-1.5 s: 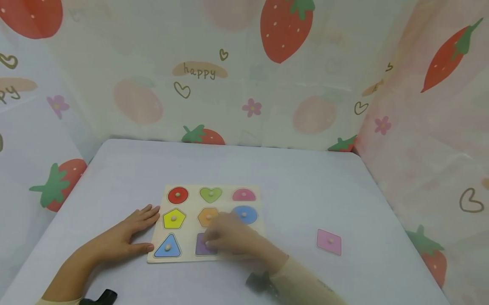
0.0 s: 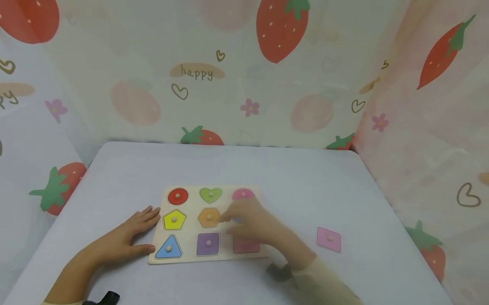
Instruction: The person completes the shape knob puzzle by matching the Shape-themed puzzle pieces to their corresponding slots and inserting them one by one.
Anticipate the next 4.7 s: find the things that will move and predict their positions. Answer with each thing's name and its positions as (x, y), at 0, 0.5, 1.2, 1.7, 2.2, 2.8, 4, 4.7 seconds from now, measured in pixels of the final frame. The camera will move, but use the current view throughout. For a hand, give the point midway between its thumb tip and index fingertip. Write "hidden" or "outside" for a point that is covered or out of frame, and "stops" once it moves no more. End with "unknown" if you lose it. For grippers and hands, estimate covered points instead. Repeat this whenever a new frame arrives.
pink rectangle puzzle piece: (329, 239) (329, 239) (329, 239) (329, 239) (330, 238) (328, 238) (302, 211) (271, 205)
right hand: (223, 221) (263, 211) (295, 205) (310, 213) (315, 227) (319, 232) (295, 207) (265, 203)

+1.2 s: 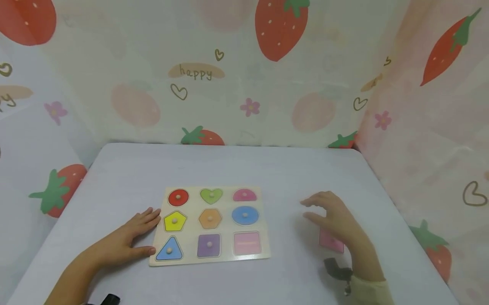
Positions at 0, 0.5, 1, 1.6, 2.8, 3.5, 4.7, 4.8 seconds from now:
pink rectangle puzzle piece: (331, 241) (331, 241) (333, 239) (331, 238) (303, 211) (272, 205) (247, 235) (246, 236)
right hand: (296, 206) (312, 214) (317, 227) (321, 232) (297, 207) (266, 204) (245, 228) (244, 228)

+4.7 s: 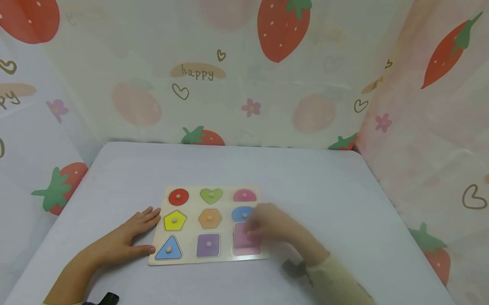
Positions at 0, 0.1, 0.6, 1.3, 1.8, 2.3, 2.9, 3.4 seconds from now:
right hand: (245, 228) (244, 228) (245, 234) (243, 235) (242, 235) (244, 232) (251, 219) (265, 217)

